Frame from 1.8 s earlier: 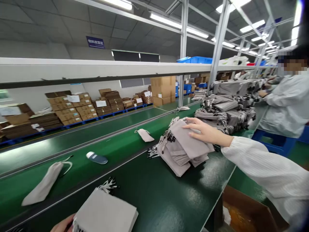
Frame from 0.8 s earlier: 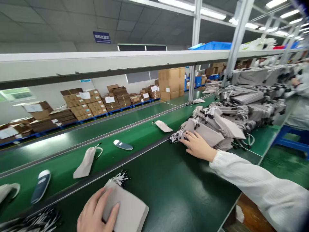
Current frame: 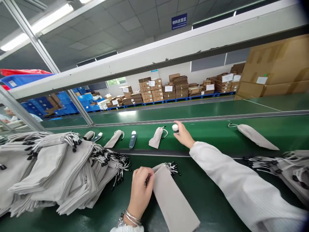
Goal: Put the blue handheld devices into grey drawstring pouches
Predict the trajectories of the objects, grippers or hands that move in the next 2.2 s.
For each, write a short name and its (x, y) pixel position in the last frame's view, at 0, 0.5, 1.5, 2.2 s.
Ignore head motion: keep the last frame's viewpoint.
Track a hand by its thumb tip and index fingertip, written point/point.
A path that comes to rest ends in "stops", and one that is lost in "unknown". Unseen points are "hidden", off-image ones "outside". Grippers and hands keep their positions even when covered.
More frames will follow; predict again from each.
blue handheld device with white cap: (133, 139) (133, 139) (147, 141) (161, 144)
grey drawstring pouch: (174, 200) (174, 199) (199, 121) (199, 121)
left hand: (152, 174)/(154, 179) (154, 164)/(151, 167) (149, 180)/(155, 177) (147, 179)/(151, 176)
right hand: (175, 133)/(175, 123) (157, 159)/(152, 155) (145, 141)/(148, 134) (157, 139)/(161, 129)

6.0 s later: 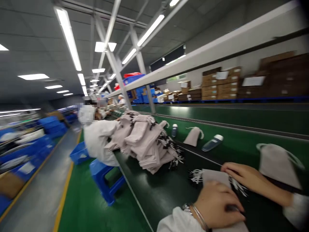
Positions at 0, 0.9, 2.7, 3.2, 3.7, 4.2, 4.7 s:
blue handheld device with white cap: (212, 143) (229, 146) hidden hidden hidden hidden hidden
blue handheld device with white cap: (174, 131) (174, 131) (174, 131) (174, 131) (219, 146) (221, 168) hidden
grey drawstring pouch: (221, 193) (226, 197) outside outside outside hidden hidden
grey drawstring pouch: hidden hidden (228, 200) (236, 209) (227, 195) (230, 198) (233, 198)
left hand: (251, 223)/(245, 216) (208, 182)/(212, 178) (214, 187)/(220, 179) (214, 177)/(217, 183) (222, 188)/(219, 186) (233, 184)/(223, 182) (193, 155)/(189, 161)
right hand: (220, 165)/(220, 171) (227, 138)/(232, 134) unknown

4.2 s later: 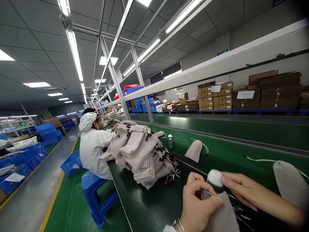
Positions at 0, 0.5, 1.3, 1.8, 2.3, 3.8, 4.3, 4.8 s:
blue handheld device with white cap: (170, 140) (170, 140) (170, 140) (170, 140) (170, 140) (221, 159) hidden hidden
grey drawstring pouch: hidden hidden (219, 217) (219, 217) (217, 220) (221, 205) (222, 203) outside
left hand: (226, 200)/(217, 198) (186, 168)/(182, 174) (213, 211)/(213, 195) (204, 206)/(209, 199) (203, 203)/(204, 198) (220, 202)/(210, 202) (207, 189)/(199, 191) (205, 185)/(203, 187)

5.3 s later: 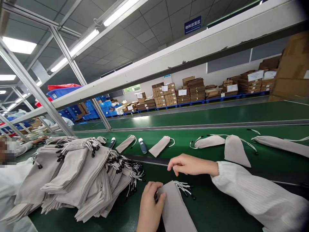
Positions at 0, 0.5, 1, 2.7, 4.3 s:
grey drawstring pouch: (176, 208) (177, 209) (175, 207) (169, 217) (211, 138)
left hand: (162, 193)/(165, 189) (160, 191)/(163, 198) (167, 197)/(167, 204) (165, 200)/(160, 201) (159, 194)/(162, 190)
right hand: (175, 169)/(169, 173) (176, 175)/(171, 177) (162, 154)/(159, 154) unknown

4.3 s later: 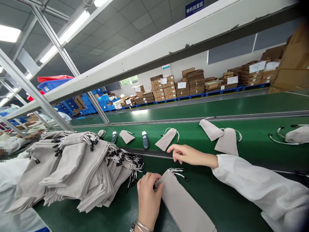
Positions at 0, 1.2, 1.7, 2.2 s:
blue handheld device with white cap: (145, 140) (145, 140) (151, 149) (123, 202)
grey drawstring pouch: (186, 204) (171, 183) (173, 188) (172, 207)
left hand: (159, 184)/(162, 180) (168, 192)/(167, 190) (171, 192)/(168, 189) (172, 190)/(169, 191)
right hand: (174, 156)/(168, 154) (158, 144)/(161, 140) (160, 146)/(164, 144) (166, 158)/(165, 145)

